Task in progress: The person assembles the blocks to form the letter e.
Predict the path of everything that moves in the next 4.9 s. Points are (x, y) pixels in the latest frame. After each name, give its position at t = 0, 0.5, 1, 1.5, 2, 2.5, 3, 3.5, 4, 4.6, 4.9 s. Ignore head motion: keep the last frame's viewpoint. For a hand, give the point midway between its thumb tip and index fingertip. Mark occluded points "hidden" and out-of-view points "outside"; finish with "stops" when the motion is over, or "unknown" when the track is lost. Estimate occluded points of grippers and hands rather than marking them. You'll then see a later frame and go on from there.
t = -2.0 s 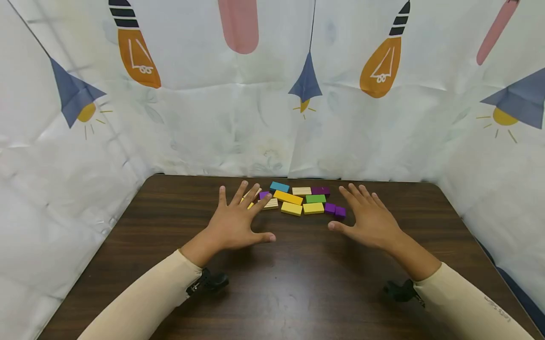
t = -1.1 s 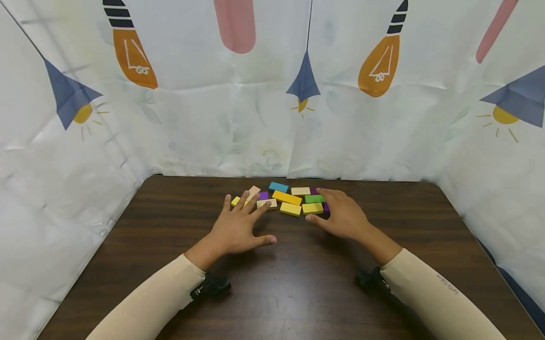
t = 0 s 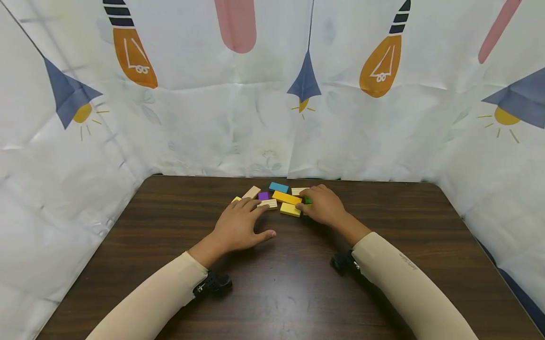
long orange block: (287, 198) (287, 198) (286, 198) (287, 198) (291, 196) (295, 207) (293, 223) (291, 233) (289, 242) (289, 246) (289, 247)
left hand: (263, 220) (262, 222) (262, 223) (262, 224) (263, 222) (265, 222) (273, 228) (276, 236) (275, 245) (274, 250) (274, 250)
right hand: (290, 202) (288, 202) (286, 203) (286, 203) (291, 200) (297, 213) (294, 228) (291, 239) (290, 248) (289, 251) (296, 230)

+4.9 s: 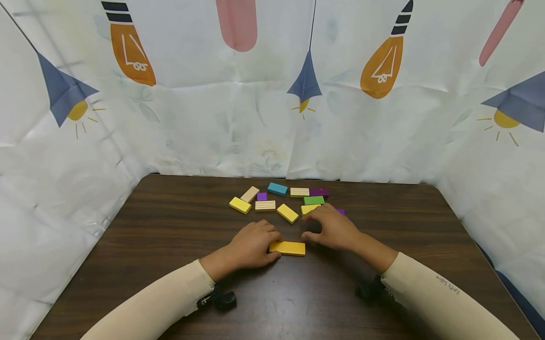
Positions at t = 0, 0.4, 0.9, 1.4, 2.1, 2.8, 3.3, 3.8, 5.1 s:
yellow block: (309, 209) (312, 210) (312, 210) (313, 212) (315, 220) (317, 242) (315, 245) stops
right hand: (295, 232) (301, 215) (303, 215) (304, 216) (308, 224) (309, 247) (306, 251) (303, 250) (307, 205)

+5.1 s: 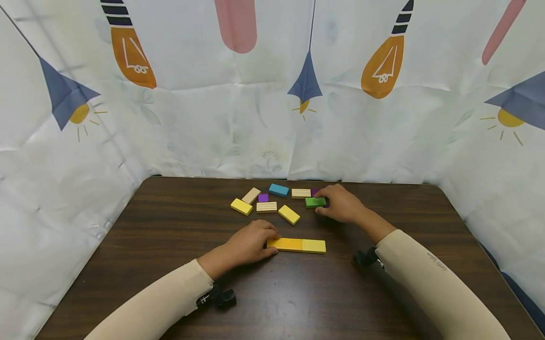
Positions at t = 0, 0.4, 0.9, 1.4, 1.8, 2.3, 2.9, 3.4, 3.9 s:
green block: (315, 202) (315, 202) (314, 204) (315, 200) (322, 213) (321, 224) (318, 227) stops
right hand: (308, 206) (306, 205) (306, 206) (307, 202) (312, 216) (312, 228) stops

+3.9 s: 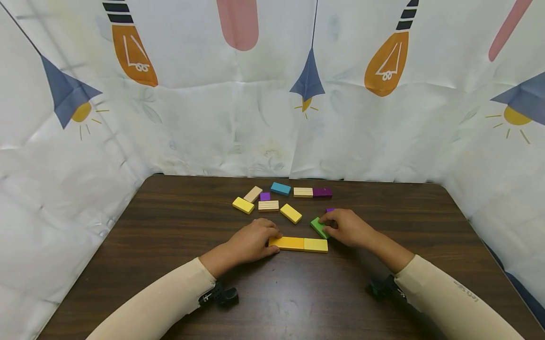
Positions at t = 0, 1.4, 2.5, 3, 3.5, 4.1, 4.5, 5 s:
right hand: (315, 229) (295, 205) (287, 215) (292, 217) (293, 218) (289, 211) (278, 206) (269, 206)

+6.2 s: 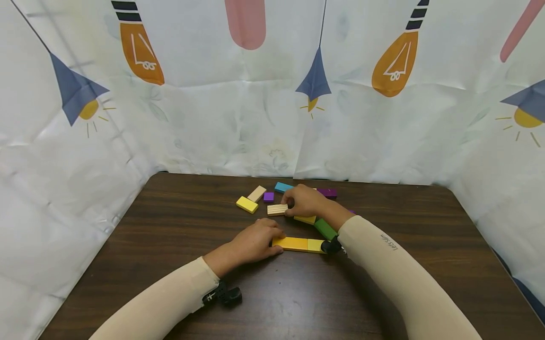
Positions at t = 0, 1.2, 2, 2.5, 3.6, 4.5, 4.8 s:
left hand: (275, 247) (275, 248) (275, 248) (276, 247) (276, 246) (243, 207) (237, 205)
right hand: (275, 211) (277, 213) (287, 213) (299, 240) (299, 254) stops

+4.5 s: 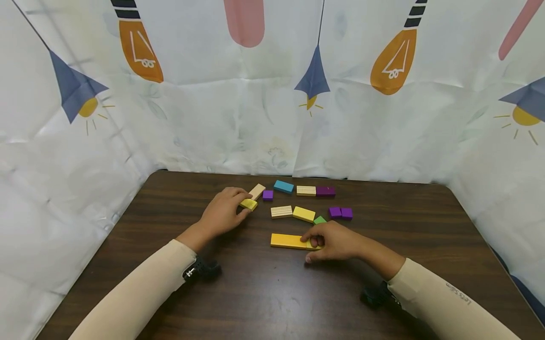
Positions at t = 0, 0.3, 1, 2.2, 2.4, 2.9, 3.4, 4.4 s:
yellow block: (248, 203) (246, 202) (245, 205) (259, 218) stops
left hand: (242, 205) (236, 203) (232, 205) (245, 224) (246, 224) (246, 224) (247, 223) (244, 196)

